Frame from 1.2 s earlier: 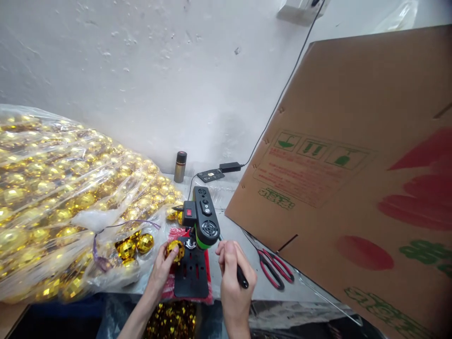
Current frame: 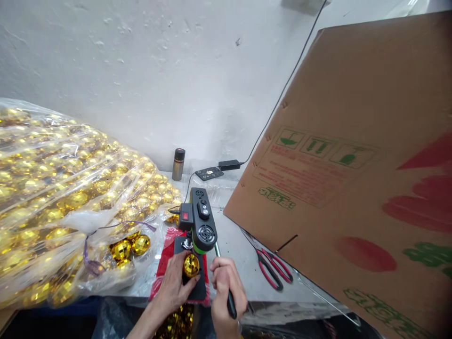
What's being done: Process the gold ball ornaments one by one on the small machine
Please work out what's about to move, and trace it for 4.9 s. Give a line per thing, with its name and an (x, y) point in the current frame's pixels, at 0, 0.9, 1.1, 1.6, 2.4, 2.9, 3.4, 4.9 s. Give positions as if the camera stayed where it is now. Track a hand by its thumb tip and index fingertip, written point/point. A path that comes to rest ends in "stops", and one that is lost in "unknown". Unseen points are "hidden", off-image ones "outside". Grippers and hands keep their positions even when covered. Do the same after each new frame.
gold ball ornament: (191, 266) (192, 265) (192, 265) (192, 265) (184, 296) hidden hidden hidden
gold ball ornament: (141, 245) (141, 245) (141, 245) (141, 245) (141, 245) (145, 239) (148, 233) (189, 268)
black-handled machine lever: (230, 300) (227, 305) (227, 305) (227, 304) (231, 298) (229, 298) (230, 296) (236, 292)
left hand: (192, 273)/(189, 254) (192, 273)/(189, 254) (192, 274)/(189, 254) (192, 273)/(189, 254) (178, 294)/(174, 261) (137, 252)/(149, 242) (151, 238)/(150, 225) (188, 272)/(185, 255)
right hand: (220, 268)/(207, 282) (220, 273)/(207, 287) (220, 274)/(207, 287) (219, 276)/(206, 287) (223, 263)/(209, 281) (220, 267)/(207, 284) (221, 263)/(208, 282) (222, 257)/(211, 275)

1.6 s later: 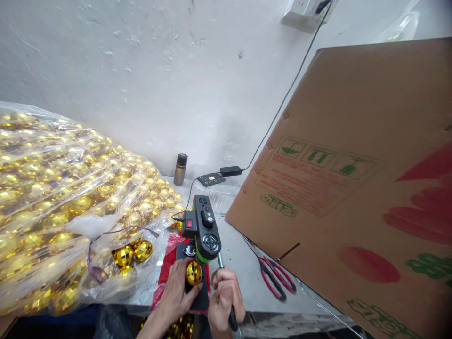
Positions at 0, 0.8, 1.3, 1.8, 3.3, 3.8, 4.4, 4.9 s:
gold ball ornament: (194, 273) (186, 306) hidden hidden hidden hidden hidden hidden
gold ball ornament: (143, 250) (143, 250) (147, 245) (151, 239) (191, 276) stops
black-handled machine lever: (232, 315) (236, 309) (234, 309) (236, 307) (242, 303) (234, 313) stops
left hand: (194, 282)/(191, 261) (179, 304)/(176, 269) (138, 259)/(151, 248) (153, 244)/(152, 230) (189, 280)/(187, 262) (193, 280)/(190, 267) stops
right hand: (223, 285)/(209, 297) (228, 273)/(214, 291) (225, 276)/(211, 294) (225, 272)/(213, 292) (227, 266)/(216, 284) (227, 279)/(214, 297) (225, 283)/(211, 298) (225, 282)/(211, 297)

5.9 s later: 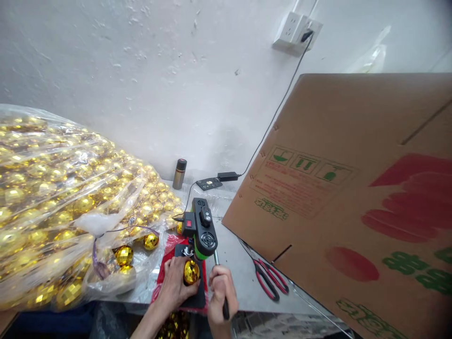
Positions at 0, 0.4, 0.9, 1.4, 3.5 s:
gold ball ornament: (191, 272) (184, 314) hidden hidden hidden
gold ball ornament: (150, 241) (150, 241) (157, 239) (181, 266) hidden
black-handled machine lever: (225, 304) (232, 294) (232, 294) (237, 282) (234, 277)
left hand: (191, 279)/(190, 262) (172, 289)/(169, 260) (162, 235)/(156, 238) (181, 264)/(175, 255) (63, 298)/(25, 292)
right hand: (219, 276)/(205, 288) (224, 261)/(212, 279) (222, 262)/(212, 281) (226, 251)/(217, 274) (122, 330)/(126, 301)

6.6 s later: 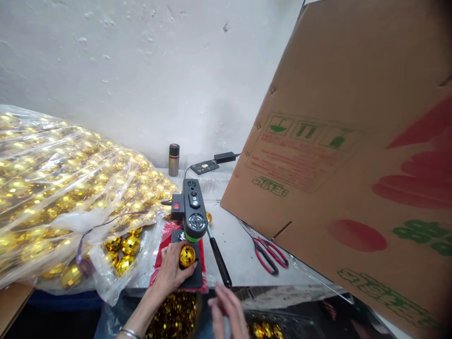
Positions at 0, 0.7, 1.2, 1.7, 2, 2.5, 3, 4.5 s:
black-handled machine lever: (220, 263) (217, 286) (218, 286) (215, 287) (217, 289) (226, 274) (217, 283) (224, 276)
left hand: (188, 262)/(187, 247) (190, 267)/(189, 251) (190, 269)/(190, 250) (191, 268)/(190, 249) (191, 268)/(190, 249) (188, 270)/(188, 250) (137, 242)/(136, 234) (188, 266)/(188, 250)
right hand: (219, 297)/(218, 280) (212, 267)/(201, 276) (213, 267)/(201, 278) (213, 266)/(201, 278) (212, 269)/(201, 280) (214, 249)/(203, 266) (211, 256)/(202, 277) (213, 247)/(201, 262)

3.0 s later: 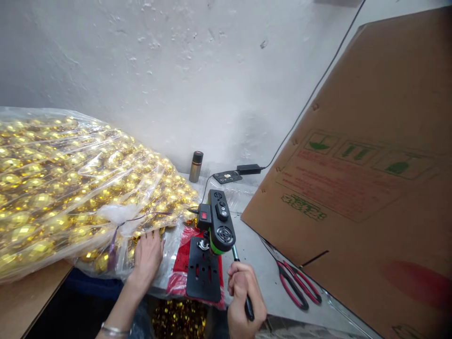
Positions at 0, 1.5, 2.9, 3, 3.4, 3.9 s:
black-handled machine lever: (246, 302) (256, 299) (245, 313) (245, 313) (244, 312) (232, 303)
left hand: (158, 241)/(157, 233) (205, 276)/(205, 260) (207, 278)/(204, 264) (206, 277)/(205, 264) (206, 277)/(205, 262) (209, 277)/(206, 260)
right hand: (238, 272)/(227, 292) (243, 263)/(229, 276) (237, 283)/(223, 294) (237, 283)/(222, 294) (236, 284)/(222, 292) (231, 288)/(218, 294)

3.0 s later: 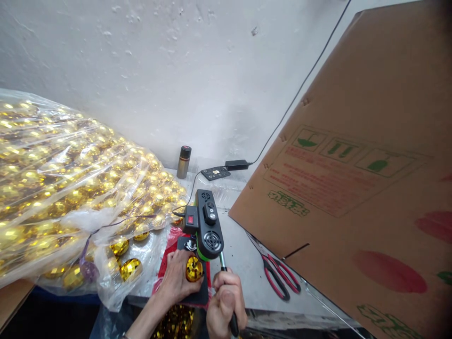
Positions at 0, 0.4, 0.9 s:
black-handled machine lever: (232, 319) (231, 318) (219, 308)

